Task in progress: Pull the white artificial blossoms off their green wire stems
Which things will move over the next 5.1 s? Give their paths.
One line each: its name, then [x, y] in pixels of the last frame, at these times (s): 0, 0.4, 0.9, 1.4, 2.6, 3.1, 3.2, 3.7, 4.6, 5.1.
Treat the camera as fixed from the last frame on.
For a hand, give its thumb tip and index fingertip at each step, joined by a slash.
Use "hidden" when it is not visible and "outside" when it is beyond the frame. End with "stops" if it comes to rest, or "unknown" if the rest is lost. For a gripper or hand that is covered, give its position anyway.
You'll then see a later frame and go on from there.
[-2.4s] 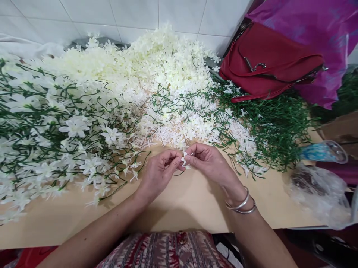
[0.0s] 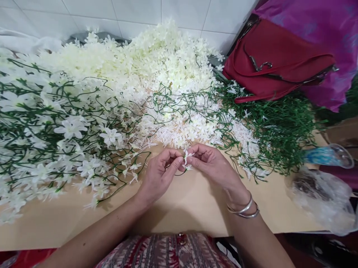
small white artificial blossom: hidden hidden hidden hidden [184, 147] [183, 154] [185, 155] [181, 149] [179, 149] [182, 148]
left hand: [182, 157]/[182, 160] [183, 159]/[183, 163] [183, 158]/[182, 161] [125, 143]/[110, 115] [177, 151]/[179, 153] [179, 154]/[183, 154] [181, 156]/[184, 156] [179, 150]/[178, 148] [178, 148]/[181, 146] [179, 151]/[182, 145]
right hand: [185, 157]/[188, 158] [185, 158]/[187, 158] [182, 158]/[186, 158] [195, 144]/[195, 145] [225, 134]/[222, 131] [211, 138]/[206, 134] [210, 138]/[206, 135] [211, 137]/[207, 139] [184, 152]/[181, 155] [183, 153]/[186, 148]

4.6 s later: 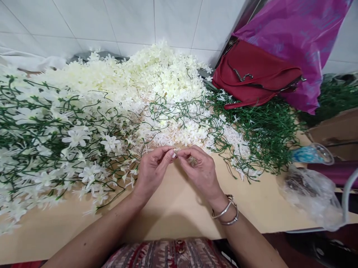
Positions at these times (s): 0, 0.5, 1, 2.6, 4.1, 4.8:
small white artificial blossom: [175, 153] [177, 153] [179, 152] [178, 151] [201, 147] [203, 143]
left hand: [174, 152]/[177, 151] [175, 155]/[178, 150] [175, 156]/[177, 148] [177, 154]/[176, 148] [170, 144]/[176, 143] [167, 138]/[171, 140]
right hand: [180, 155]/[177, 158] [179, 157]/[181, 152] [180, 156]/[184, 147] [182, 154]/[183, 156] [202, 145]/[203, 148] [205, 142]/[206, 145]

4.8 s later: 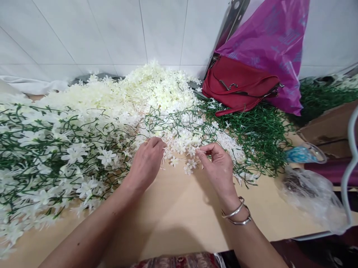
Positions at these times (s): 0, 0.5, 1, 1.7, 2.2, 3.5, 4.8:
green wire stem: hidden hidden hidden [155, 171] [155, 163] [158, 195] [160, 196]
small white artificial blossom: [196, 151] [196, 151] [196, 150] [196, 149] [195, 151] [179, 168] [174, 167]
left hand: [162, 148]/[166, 150] [173, 134]/[179, 131] [167, 129]/[174, 128] [173, 135]/[174, 136] [152, 139]/[154, 138] [177, 168]/[176, 170] [174, 168]/[175, 171]
right hand: [198, 150]/[199, 152] [196, 149]/[197, 153] [196, 150]/[197, 153] [195, 149]/[198, 151] [192, 151]/[197, 151] [180, 167]/[180, 167] [174, 166]/[177, 164]

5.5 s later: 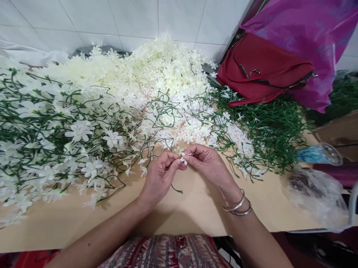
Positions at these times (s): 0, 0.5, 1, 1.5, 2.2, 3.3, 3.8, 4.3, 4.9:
green wire stem: [172, 184] [172, 187] [167, 186] [167, 186] [167, 186] [179, 175] [175, 183] [173, 183] [173, 185]
small white artificial blossom: [183, 158] [191, 167] [191, 178] [191, 178] [191, 178] [191, 178] [196, 187] [192, 185] [192, 189]
small white artificial blossom: hidden hidden hidden [179, 144] [189, 147] [202, 142] [187, 159] [180, 163] [176, 166]
left hand: [181, 159]/[180, 161] [185, 166]/[186, 168] [177, 153]/[183, 149] [180, 143]/[175, 140] [185, 151]/[185, 150] [183, 205]/[178, 213] [177, 169]/[176, 167] [177, 168]/[177, 168] [174, 169]/[175, 173]
right hand: [182, 157]/[184, 157] [200, 145]/[200, 143] [197, 146]/[195, 145] [199, 142]/[194, 144] [189, 149]/[192, 143] [202, 141]/[206, 144] [186, 155]/[187, 158] [179, 163]/[182, 165] [176, 164]/[178, 168]

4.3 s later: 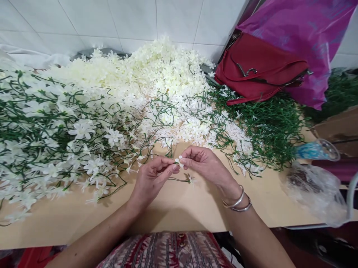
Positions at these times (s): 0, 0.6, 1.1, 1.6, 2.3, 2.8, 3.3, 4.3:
green wire stem: [173, 179] [173, 181] [173, 182] [175, 185] [181, 188] [178, 189] [179, 190] [173, 193]
small white artificial blossom: [191, 180] [191, 184] [192, 181] [192, 189] [195, 196] [194, 196] [194, 195] [187, 192]
small white artificial blossom: [180, 161] [176, 164] [174, 165] [174, 164] [182, 167] [183, 167] stops
right hand: [178, 160]/[181, 162] [175, 161]/[177, 165] [173, 163]/[176, 167] [175, 166]/[178, 165] outside [348, 187]/outside outside outside/[173, 244]

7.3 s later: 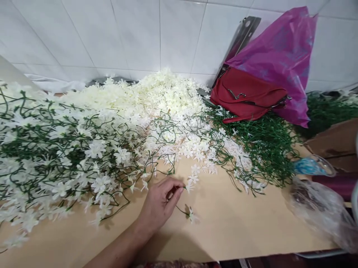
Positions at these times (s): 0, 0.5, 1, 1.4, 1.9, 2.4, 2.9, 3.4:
green wire stem: [179, 208] [178, 207] [175, 207] [174, 198] [176, 201] [172, 194] [170, 191] [170, 191]
small white artificial blossom: [192, 216] [191, 215] [185, 212] [183, 201] [189, 208] [193, 206] stops
small white artificial blossom: [189, 188] [187, 186] [184, 184] [180, 176] [185, 183] hidden hidden hidden
small white artificial blossom: hidden hidden hidden hidden [183, 149] [176, 176] [169, 176] [163, 175]
left hand: [181, 188]/[183, 190] [180, 187]/[182, 191] [176, 183]/[177, 188] [173, 178]/[173, 181] [178, 182]/[179, 182] [173, 176]/[173, 171] [170, 175]/[165, 175] [165, 171]/[164, 172]

